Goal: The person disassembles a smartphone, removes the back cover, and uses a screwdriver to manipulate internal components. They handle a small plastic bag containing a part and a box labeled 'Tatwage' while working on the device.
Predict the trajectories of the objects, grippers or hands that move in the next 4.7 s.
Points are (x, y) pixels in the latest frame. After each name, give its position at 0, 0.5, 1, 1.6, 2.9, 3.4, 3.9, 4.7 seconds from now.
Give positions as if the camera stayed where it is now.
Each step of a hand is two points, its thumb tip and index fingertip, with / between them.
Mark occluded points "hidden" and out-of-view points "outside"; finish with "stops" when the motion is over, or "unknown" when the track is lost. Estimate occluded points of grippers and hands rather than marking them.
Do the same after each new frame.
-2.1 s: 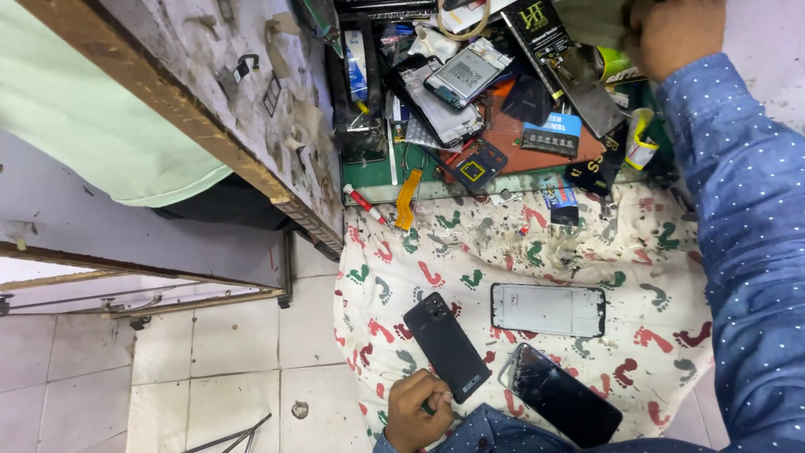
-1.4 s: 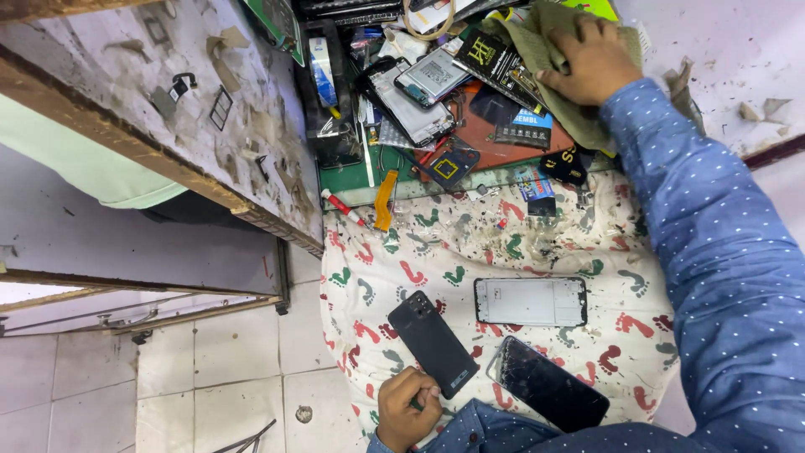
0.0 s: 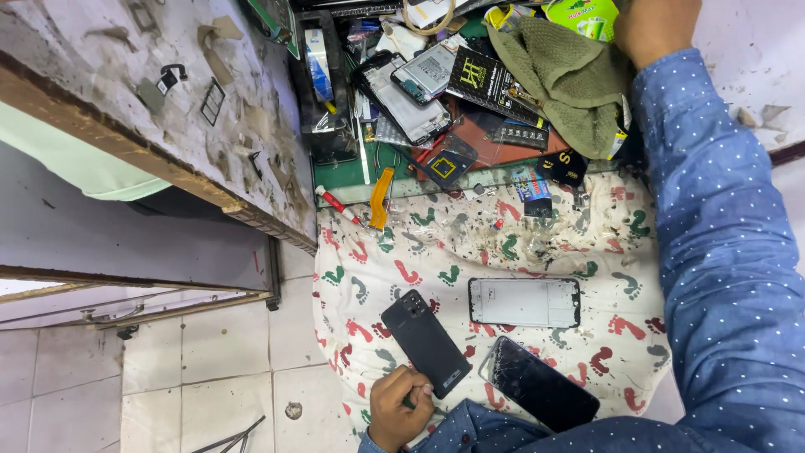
clear plastic zip bag: hidden hidden (644, 35) (514, 350) (546, 375) (550, 422) (557, 445) (545, 445)
left hand: (426, 386)/(425, 387) (429, 386)/(427, 391) (429, 384)/(428, 388) (509, 346)/(515, 322) (535, 407)/(537, 390) outside/(529, 411) (536, 450)/(539, 418) (516, 430)/(523, 420)

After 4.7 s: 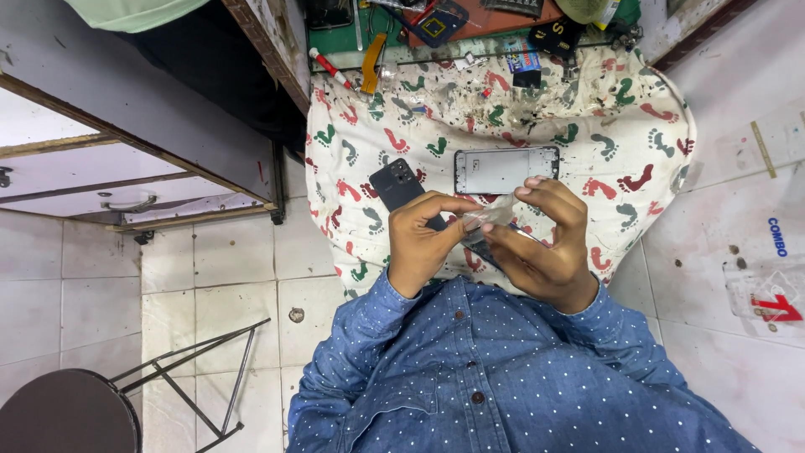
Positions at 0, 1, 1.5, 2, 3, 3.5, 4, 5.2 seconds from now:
clear plastic zip bag: (488, 218) (494, 211) (468, 214) (481, 202) (493, 209) (494, 206) (482, 207) (478, 197)
crumpled clear plastic wrapper: hidden hidden hidden hidden hidden (543, 195) (558, 190) (644, 21)
left hand: (466, 218)/(471, 204) (469, 215)/(469, 211) (454, 200)/(452, 199) (468, 216)/(466, 210) (464, 217)/(462, 177) (447, 201)/(450, 182) (437, 198)/(439, 188) (434, 201)/(428, 192)
right hand: (489, 238)/(492, 226) (489, 226)/(479, 220) (467, 246)/(476, 227) (489, 219)/(494, 206) (503, 224)/(500, 197) (542, 198)/(544, 187) (581, 189)/(577, 183) (501, 213)/(489, 195)

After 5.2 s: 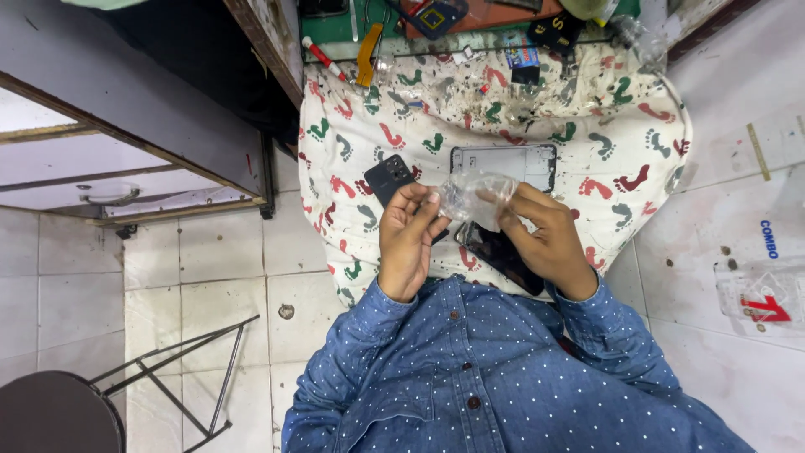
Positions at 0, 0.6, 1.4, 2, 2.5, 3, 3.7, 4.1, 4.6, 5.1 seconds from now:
clear plastic zip bag: (475, 199) (487, 206) (484, 200) (529, 193) (568, 187) (542, 185) (515, 216) (485, 206) (457, 209) (451, 203)
white and blue Tatwage box: hidden hidden hidden hidden outside (436, 235) (442, 252) stops
left hand: (431, 203)/(425, 193) (455, 213)/(442, 203) (458, 204)/(451, 180) unknown
right hand: (499, 215)/(487, 198) (497, 220)/(479, 198) (492, 211)/(491, 200) (546, 203)/(546, 188) (565, 204)/(566, 182) (543, 198)/(541, 181) (516, 230)/(514, 211) (518, 217)/(518, 202) (529, 194)/(524, 191) (512, 205)/(510, 189)

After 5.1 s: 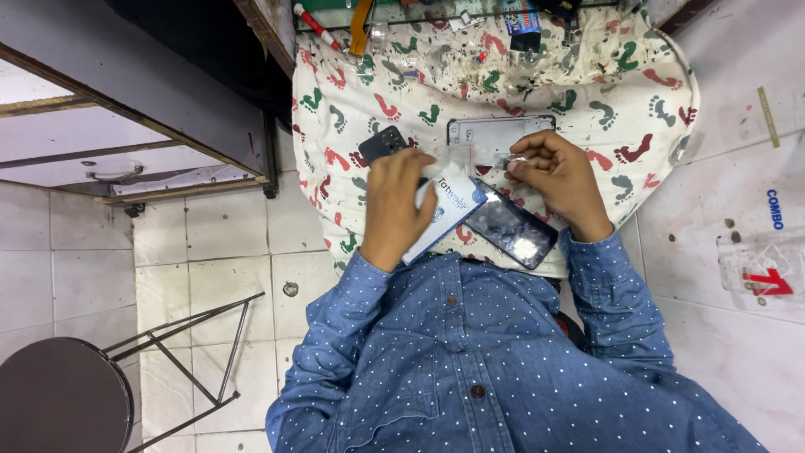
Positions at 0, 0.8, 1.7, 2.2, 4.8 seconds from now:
clear plastic zip bag: (450, 164) (438, 155) (427, 152) stops
small phone part: (513, 161) hidden (489, 187) (477, 194) (507, 168)
left hand: (430, 186)/(428, 157) (424, 169)/(437, 137) (474, 196)/(475, 182) (468, 200)/(470, 188) unknown
right hand: (514, 168)/(513, 151) (483, 183)/(467, 167) (489, 199)/(486, 175) (483, 196)/(482, 182) (509, 172)/(506, 158)

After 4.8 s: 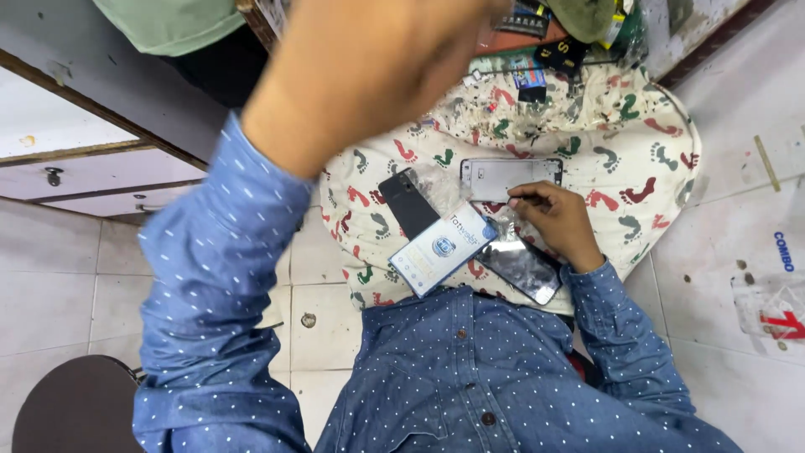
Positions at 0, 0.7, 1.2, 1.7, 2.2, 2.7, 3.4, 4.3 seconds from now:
clear plastic zip bag: (439, 189) (467, 202) (472, 210) (458, 198) (454, 197) (478, 212) stops
small phone part: (513, 201) (497, 204) (484, 206) hidden hidden hidden hidden hidden
right hand: (515, 206)/(512, 193) (505, 207)/(503, 196) (487, 217)/(484, 197) (515, 223)/(524, 205) (527, 219)/(531, 197) (499, 218)/(503, 206) (479, 213)/(492, 196) (493, 215)/(491, 205)

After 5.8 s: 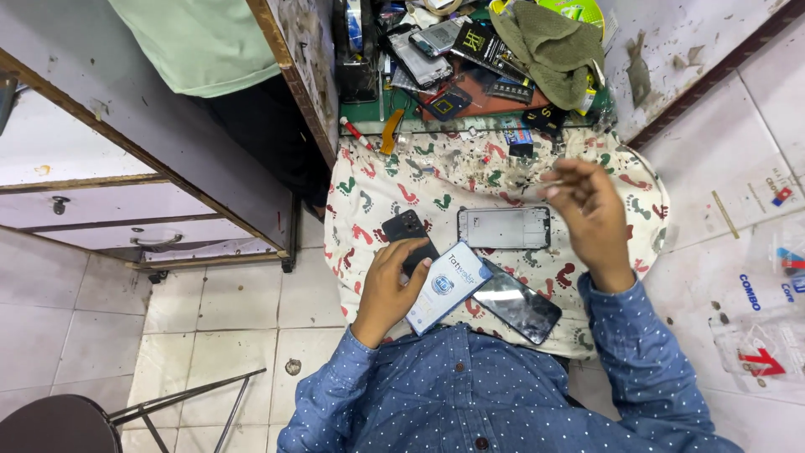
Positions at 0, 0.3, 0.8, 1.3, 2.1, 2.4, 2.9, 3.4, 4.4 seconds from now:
white and blue Tatwage box: (444, 287) (445, 287) (448, 291) (444, 284) (451, 276) (451, 271) (456, 312) (448, 311) (439, 311)
dark replacement phone back panel: hidden hidden hidden hidden hidden (460, 258) (473, 277) (487, 257) hidden
left hand: (427, 262)/(423, 240) (429, 278)/(424, 253) (441, 304)/(430, 267) (455, 308)/(441, 253) (455, 303)/(453, 247) (458, 298)/(458, 234) (452, 323)/(496, 300) (449, 306)/(492, 287) (443, 287)/(485, 289)
right hand: (554, 191)/(560, 167) (529, 280)/(528, 262) (469, 294)/(487, 273) (481, 288)/(471, 278) (498, 286)/(485, 274) (516, 273)/(503, 259) (493, 296)/(478, 284) (505, 250)/(500, 248) (483, 270)/(464, 274)

